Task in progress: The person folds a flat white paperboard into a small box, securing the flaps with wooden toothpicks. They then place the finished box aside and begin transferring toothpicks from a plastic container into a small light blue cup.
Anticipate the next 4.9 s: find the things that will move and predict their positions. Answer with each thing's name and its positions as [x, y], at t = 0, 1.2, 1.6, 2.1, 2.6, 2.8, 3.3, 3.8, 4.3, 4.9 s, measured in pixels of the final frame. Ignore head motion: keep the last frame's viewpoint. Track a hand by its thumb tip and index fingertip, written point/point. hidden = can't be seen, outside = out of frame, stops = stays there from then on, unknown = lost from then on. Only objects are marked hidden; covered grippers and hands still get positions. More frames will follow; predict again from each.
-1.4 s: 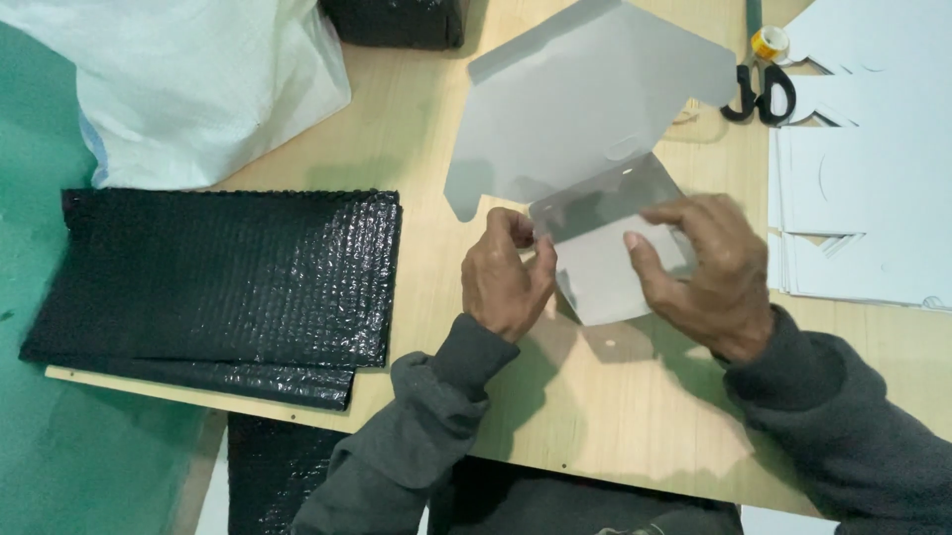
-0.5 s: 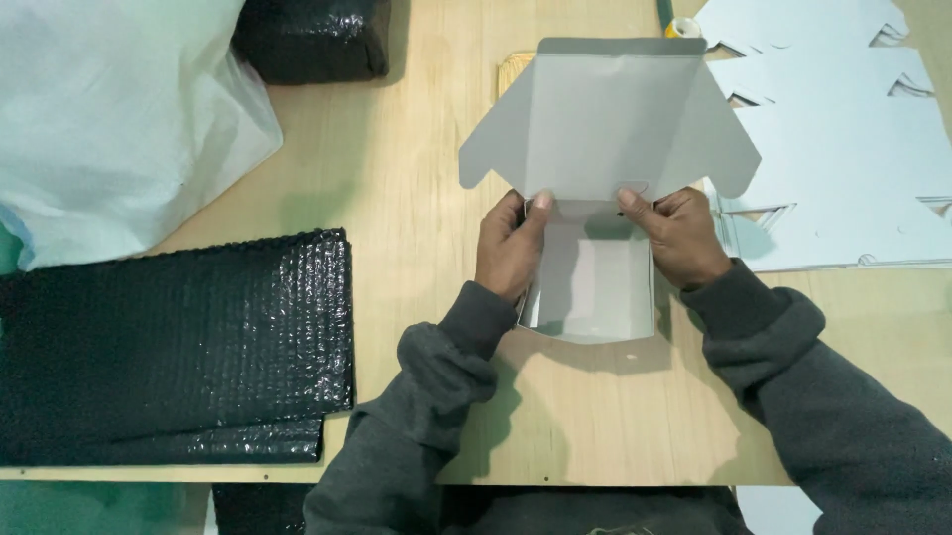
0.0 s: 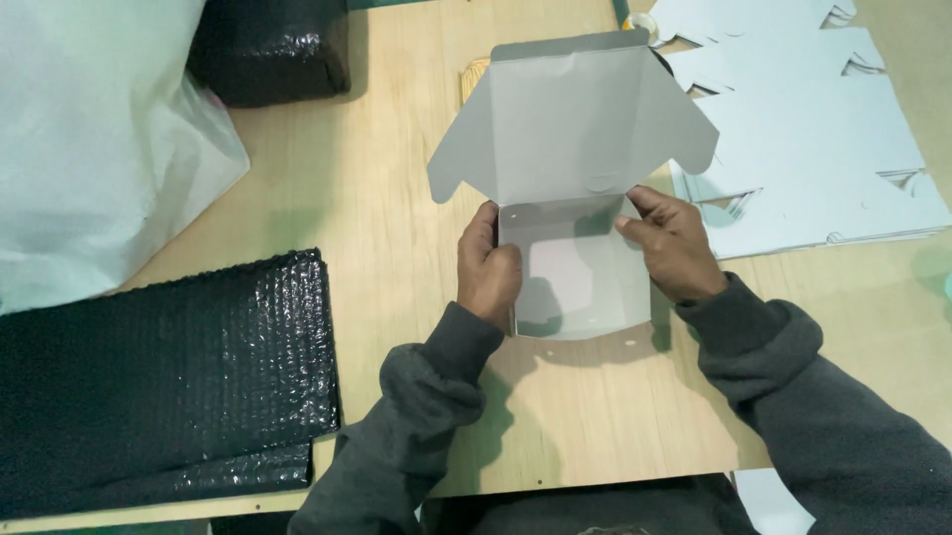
white paperboard box: [570, 226] [564, 233] [573, 230] [571, 232] [572, 231] [571, 233] [572, 227] [583, 236] [588, 242] [592, 250]
left hand: [512, 266]/[525, 226] [525, 257]/[517, 228] [541, 247]/[530, 220] [536, 245]/[523, 230] [535, 246]/[522, 221] [519, 236]/[494, 187] [467, 152]/[510, 127] [529, 168]/[536, 169] [576, 153]/[551, 129] [572, 150]/[576, 129]
right hand: [612, 219]/[600, 186] [596, 235]/[596, 204] [603, 229]/[608, 212] [602, 230]/[607, 211] [599, 230]/[605, 206] [640, 208]/[644, 163] [713, 121]/[665, 106] [618, 162]/[628, 163] [626, 152]/[641, 105] [618, 149]/[626, 99]

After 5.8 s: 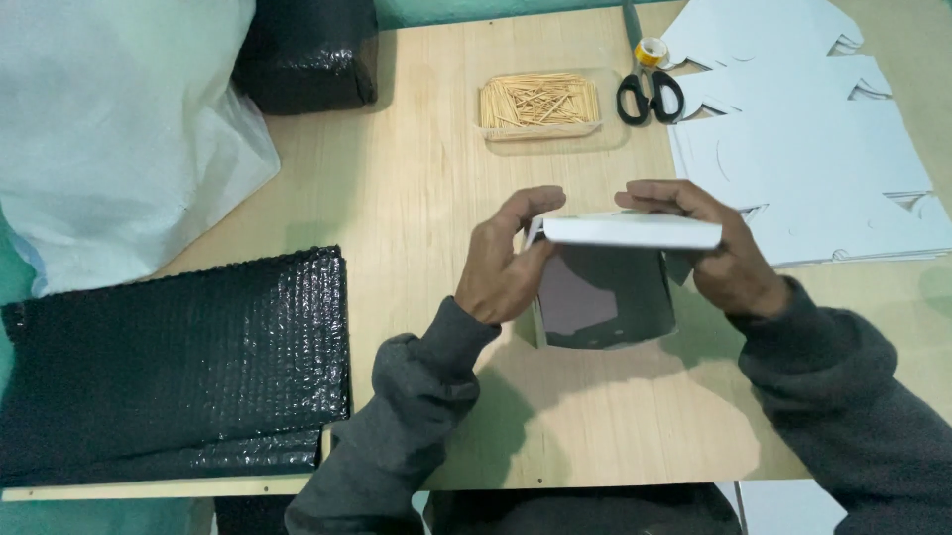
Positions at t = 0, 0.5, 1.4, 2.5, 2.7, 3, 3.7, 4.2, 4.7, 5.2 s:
white paperboard box: [610, 275] [604, 244] [569, 261] [457, 252] [308, 220] [185, 209] [188, 183] [401, 114] stops
clear plastic toothpick container: [543, 104] [543, 104] [543, 104] [543, 104] [543, 104] [543, 104] [543, 104] [543, 104] [581, 158] [584, 166]
left hand: [553, 237]/[559, 191] [592, 150]/[568, 175] [517, 331]/[488, 255] [452, 303]/[429, 239] [355, 260]/[331, 182] [252, 206]/[240, 155] [250, 185]/[247, 159] [318, 161]/[305, 152] [527, 193]/[537, 183] [531, 212]/[535, 212]
right hand: [665, 240]/[635, 188] [678, 135]/[641, 120] [645, 155]/[697, 187] [548, 310]/[552, 196] [472, 268]/[466, 152] [367, 225]/[360, 133] [337, 214]/[350, 138] [383, 203]/[407, 124] [631, 192]/[624, 175] [643, 205]/[636, 198]

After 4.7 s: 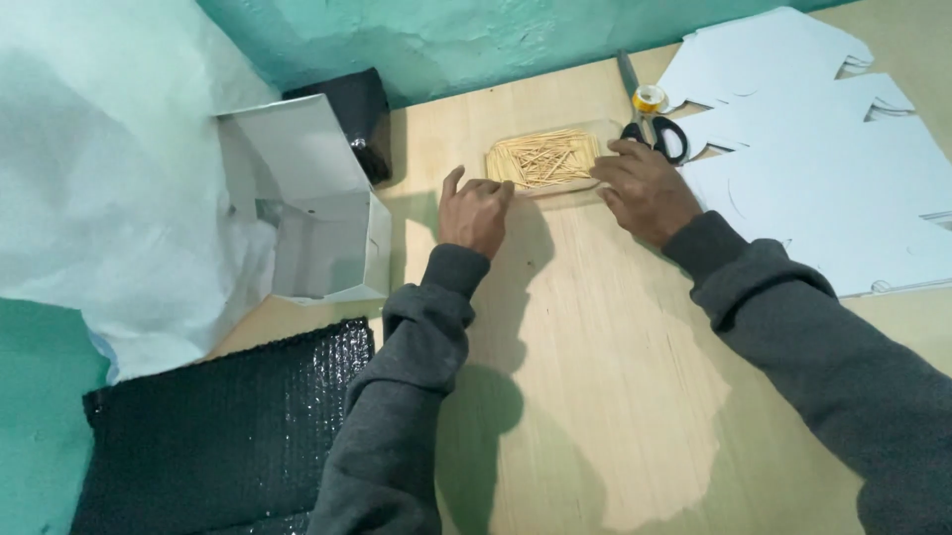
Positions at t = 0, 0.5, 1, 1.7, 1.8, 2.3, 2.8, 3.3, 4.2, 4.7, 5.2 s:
clear plastic toothpick container: [547, 160] [544, 176] [561, 196] [445, 192] stops
light blue cup: hidden hidden hidden [617, 163] [617, 163] [492, 176] [539, 187] [523, 255] [495, 322] [522, 310] [526, 309]
light blue cup lid: hidden hidden hidden [631, 136] [631, 136] [496, 148] [549, 156] [537, 236] [518, 311] [622, 291] [639, 307]
left hand: [499, 201]/[508, 189] [502, 222]/[507, 222] [514, 240]/[519, 235] [508, 256]/[507, 237] [514, 251]/[508, 226] [511, 187]/[480, 151] [558, 194]/[527, 147] [551, 267]/[518, 220] [530, 328]/[504, 304] [541, 326]/[512, 296] [552, 342]/[506, 282]
right hand: [602, 189]/[593, 173] [612, 204]/[605, 198] [622, 226]/[620, 219] [514, 254]/[512, 241] [518, 242]/[515, 229] [498, 170]/[501, 132] [547, 179]/[549, 142] [534, 271]/[538, 225] [503, 340]/[506, 294] [623, 324]/[637, 284] [651, 357]/[652, 285]

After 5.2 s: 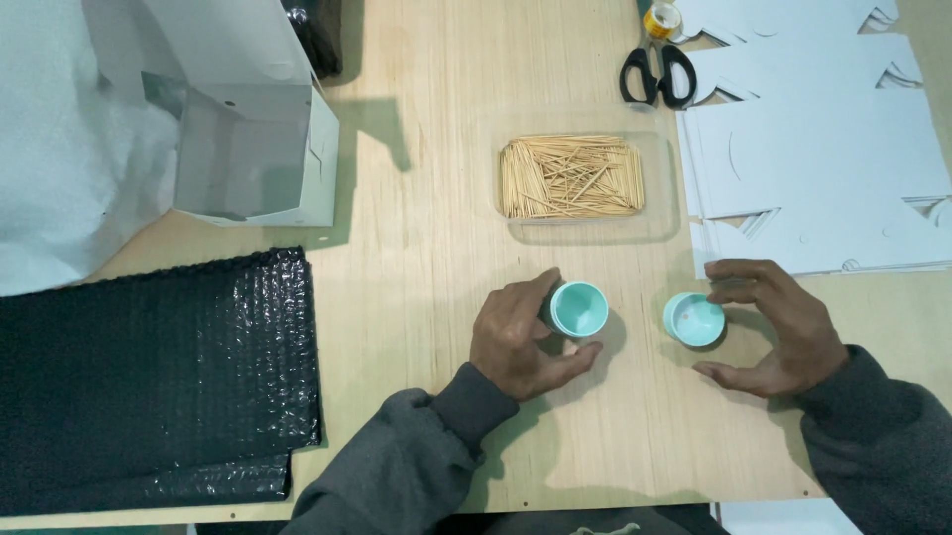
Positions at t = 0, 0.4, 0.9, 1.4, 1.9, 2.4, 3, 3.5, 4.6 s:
small bunch of toothpicks: hidden hidden hidden [574, 156] [562, 116] [566, 125] [596, 263] [589, 297] [573, 318]
left hand: [598, 349]/[556, 276] [540, 249]/[546, 217] [519, 226]/[524, 229] [545, 222]/[531, 194] [575, 109]/[576, 110] [581, 129]/[569, 128] [615, 272]/[614, 262] [590, 300]/[592, 287] [553, 153]/[561, 150]
right hand: [696, 374]/[715, 299] [631, 217]/[628, 201] [563, 203]/[570, 194] [577, 163]/[578, 161] [573, 138]/[576, 132] [574, 114]/[573, 51] [595, 256]/[599, 253] [594, 295]/[590, 300] [578, 128]/[578, 119]

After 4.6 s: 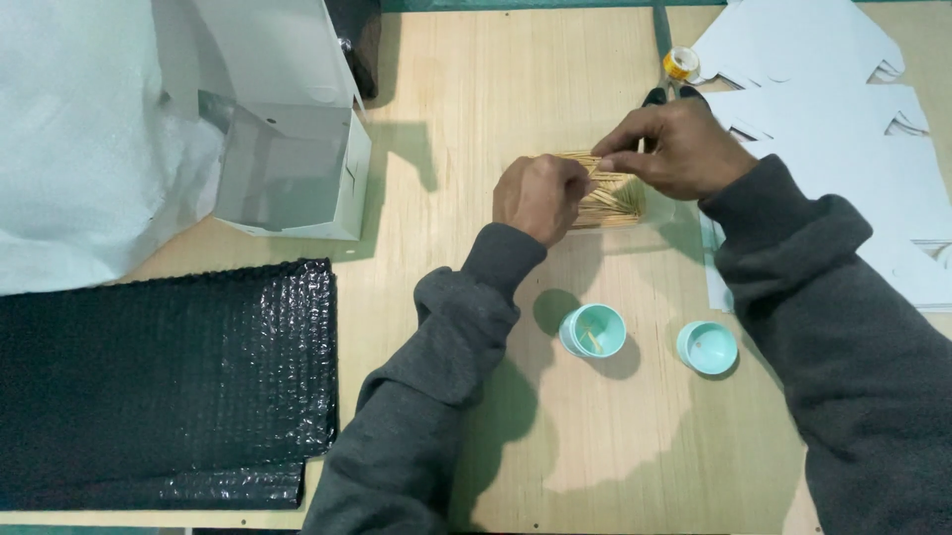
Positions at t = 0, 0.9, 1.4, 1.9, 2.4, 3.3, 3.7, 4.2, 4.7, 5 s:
small bunch of toothpicks: [592, 166] [599, 156] [594, 178] [616, 296] [604, 325] hidden hidden hidden hidden hidden
small bunch of toothpicks: hidden hidden hidden hidden hidden hidden [598, 160] [597, 167] [577, 165] [579, 180]
left hand: [576, 185]/[583, 182] [609, 164]/[604, 172] [607, 174]/[605, 189] [623, 306]/[625, 296] [611, 351]/[602, 325] [563, 182]/[577, 163] [597, 181]/[580, 200] [613, 177]/[610, 190] [571, 170]/[572, 174] [565, 176]/[571, 173]
right hand: [601, 163]/[601, 155] [600, 138]/[598, 107] [593, 163]/[585, 129] [620, 294]/[616, 280] [613, 331]/[600, 333] [592, 181]/[590, 173] [603, 152]/[600, 131] [593, 158]/[588, 132] [593, 172]/[592, 164] [596, 193]/[591, 186]

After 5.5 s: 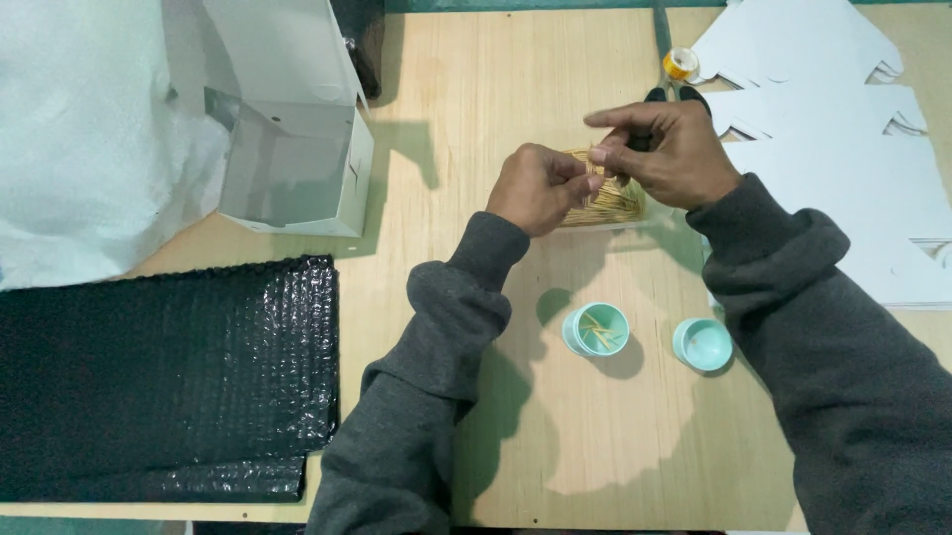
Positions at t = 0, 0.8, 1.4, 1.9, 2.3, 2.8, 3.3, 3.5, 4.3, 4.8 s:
small bunch of toothpicks: [591, 169] [603, 323] hidden hidden hidden hidden hidden hidden hidden hidden
small bunch of toothpicks: hidden hidden hidden [591, 164] [586, 171] [588, 171] [612, 299] [608, 317] hidden hidden
left hand: [594, 179]/[586, 174] [604, 340]/[604, 317] [567, 196]/[572, 188] [600, 178]/[586, 189] [603, 173]/[594, 186] [604, 182]/[604, 183] [614, 310]/[619, 301] [607, 332]/[614, 297] [570, 185]/[579, 178] [590, 170]/[590, 198]
right hand: [592, 153]/[589, 122] [610, 323]/[601, 325] [575, 197]/[580, 192] [590, 157]/[587, 144] [582, 147]/[580, 127] [591, 158]/[582, 127] [619, 288]/[607, 282] [619, 311]/[605, 311] [602, 185]/[599, 181] [581, 158]/[572, 128]

